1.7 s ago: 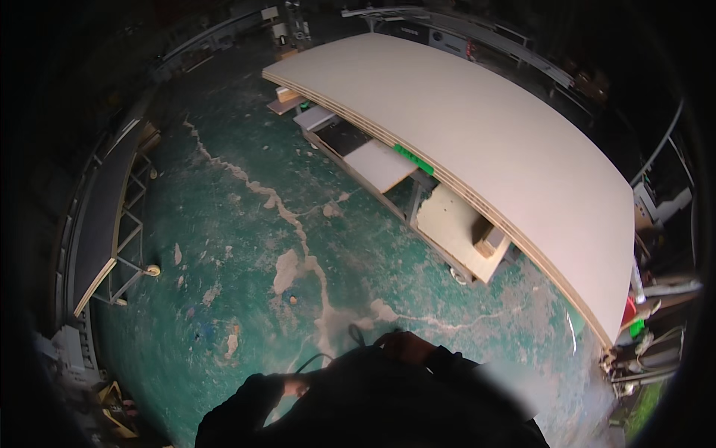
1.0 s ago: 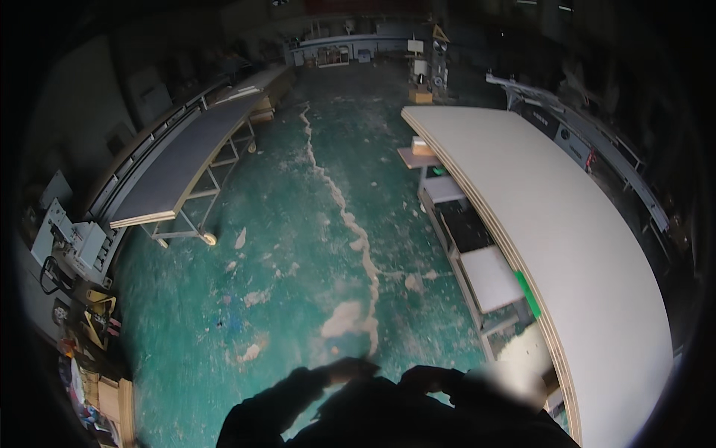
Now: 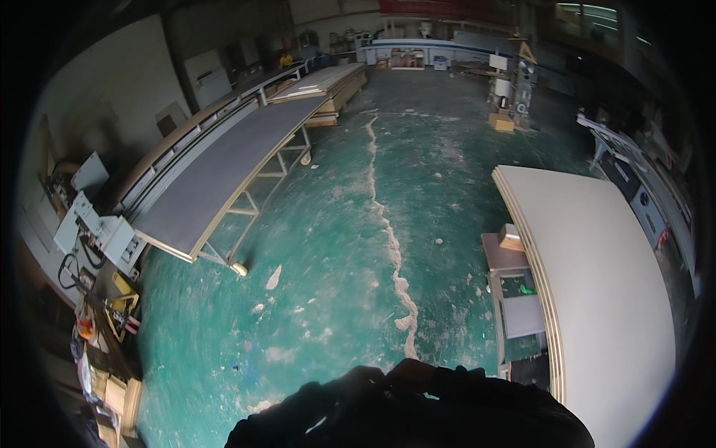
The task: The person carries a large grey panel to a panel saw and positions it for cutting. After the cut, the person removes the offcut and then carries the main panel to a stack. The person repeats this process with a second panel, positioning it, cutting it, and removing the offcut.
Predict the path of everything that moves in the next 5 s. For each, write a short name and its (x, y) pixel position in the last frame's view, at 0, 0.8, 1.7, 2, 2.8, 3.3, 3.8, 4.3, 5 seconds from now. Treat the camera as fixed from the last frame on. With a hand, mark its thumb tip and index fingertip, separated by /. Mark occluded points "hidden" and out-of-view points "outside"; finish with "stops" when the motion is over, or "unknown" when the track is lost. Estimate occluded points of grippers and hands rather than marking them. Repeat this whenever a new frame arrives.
left hand: (379, 389)/(384, 385) (356, 263)/(356, 262) (366, 186)/(368, 186) (380, 164)/(383, 164) (387, 132)/(386, 135) (397, 126)/(397, 128) (400, 118)/(400, 119) (394, 114)/(395, 115) (392, 117)/(392, 119)
right hand: (390, 389)/(383, 388) (364, 253)/(362, 253) (388, 174)/(388, 179) (392, 159)/(392, 164) (402, 127)/(401, 131) (409, 119)/(409, 123) (407, 112)/(407, 116) stops

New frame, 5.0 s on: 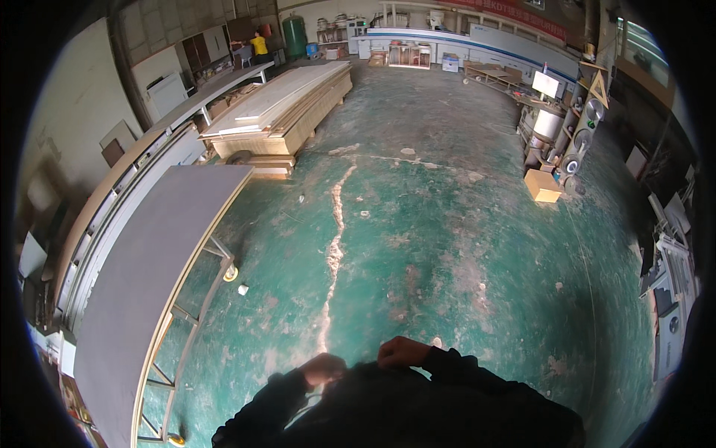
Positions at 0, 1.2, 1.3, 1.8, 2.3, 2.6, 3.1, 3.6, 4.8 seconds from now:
left hand: (342, 376)/(343, 373) (356, 362)/(357, 361) (361, 364)/(358, 362) (354, 368)/(347, 366) (351, 373)/(344, 371) (347, 375)/(341, 371) (346, 370)/(342, 369) (345, 372)/(339, 367) (331, 378)/(324, 386)
right hand: (382, 366)/(382, 366) (367, 362)/(368, 359) (367, 362)/(368, 359) (365, 363)/(366, 361) (364, 365)/(361, 364) (360, 366)/(357, 366) (353, 366)/(355, 365) (352, 364)/(355, 362) (358, 370)/(357, 371)

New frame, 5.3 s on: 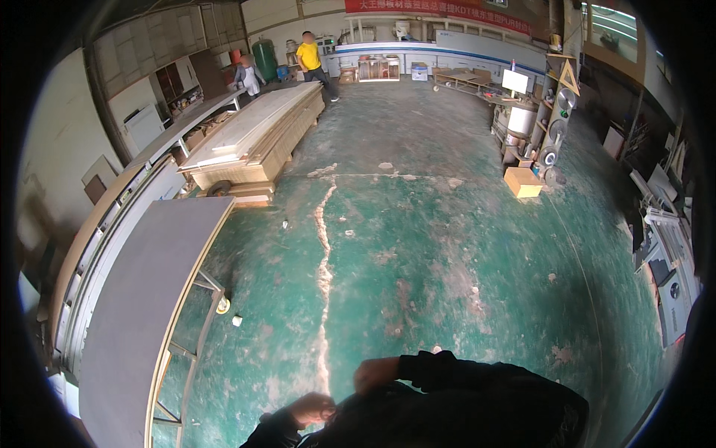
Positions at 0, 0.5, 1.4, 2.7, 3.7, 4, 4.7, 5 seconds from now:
left hand: (336, 411)/(329, 414) (308, 430)/(314, 424) (273, 389)/(276, 384) outside unknown
right hand: (364, 393)/(365, 393) (351, 395)/(349, 390) (273, 351)/(260, 336) (251, 383)/(251, 386) unknown

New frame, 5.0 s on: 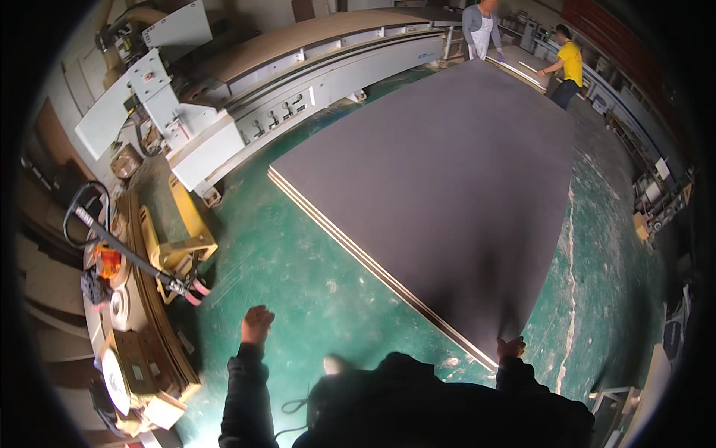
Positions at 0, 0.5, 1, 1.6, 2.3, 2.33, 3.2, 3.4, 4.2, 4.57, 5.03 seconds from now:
large grey panel: (453, 179) (453, 179) (461, 163) (456, 163) (455, 167) (453, 165) (409, 119) (402, 109) (376, 75) (369, 71) (350, 73)
left hand: (271, 317)/(265, 309) (265, 202)/(253, 189) (282, 187)/(279, 178) (285, 192)/(281, 189) (277, 192)/(265, 195) (275, 192)/(264, 195) (251, 123)/(252, 126) (242, 121)/(249, 121) (234, 92)/(239, 90) stops
right hand: (501, 339)/(517, 337) (465, 331)/(482, 336) (422, 319)/(424, 329) (395, 295)/(397, 307) (390, 301)/(395, 313) (391, 300)/(393, 313) (392, 236)/(389, 230) (374, 224)/(371, 218) (329, 140)/(329, 138) (318, 122)/(318, 120) (296, 101)/(298, 101)

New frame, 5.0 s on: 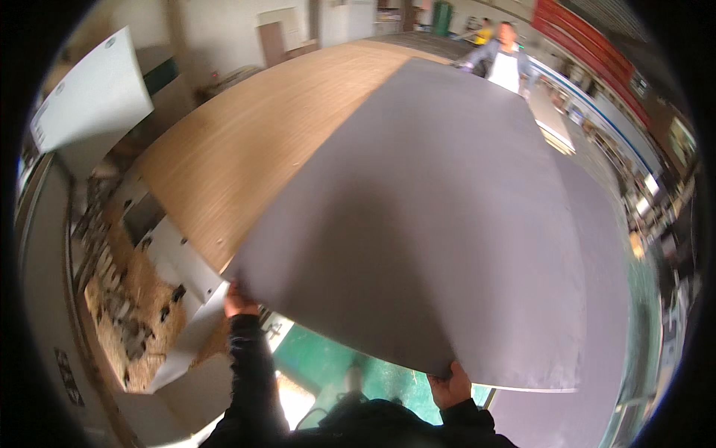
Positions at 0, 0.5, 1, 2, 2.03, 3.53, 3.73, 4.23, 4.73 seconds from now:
large grey panel: (434, 196) (388, 191) (356, 165) (343, 122) (347, 116) (410, 66) (407, 69) (406, 62) (410, 66)
left hand: (239, 284)/(246, 277) (335, 310)/(344, 309) (260, 264)/(262, 261) (325, 243)/(307, 213) (337, 244)/(322, 210) (434, 96)/(423, 90) (427, 103)/(417, 96) (415, 101)/(406, 99) (397, 94)/(390, 90)
right hand: (454, 361)/(447, 351) (401, 351)/(395, 343) (493, 321)/(503, 324) (288, 284)/(290, 280) (278, 282)/(279, 276) (473, 101)/(472, 102) (460, 84)/(460, 83) (441, 77)/(444, 78) (446, 78)/(445, 77)

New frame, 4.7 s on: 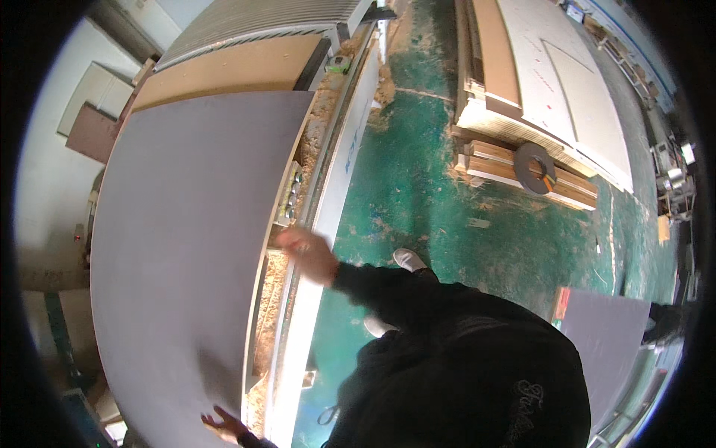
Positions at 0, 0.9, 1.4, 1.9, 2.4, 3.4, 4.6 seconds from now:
large grey panel: (179, 263) (145, 283) (170, 323) (160, 341) (147, 337) (147, 339) (151, 352)
left hand: (214, 409)/(202, 414) (227, 340)/(210, 351) (229, 384)/(219, 403) (231, 410)/(235, 430) (214, 411)/(215, 432) (206, 397)/(208, 416) (209, 411)/(209, 426)
right hand: (282, 248)/(281, 239) (307, 194)/(301, 165) (300, 91)/(306, 77) (300, 87)/(313, 79) (273, 101)/(291, 89) (266, 105)/(285, 93) (256, 127)/(271, 107)

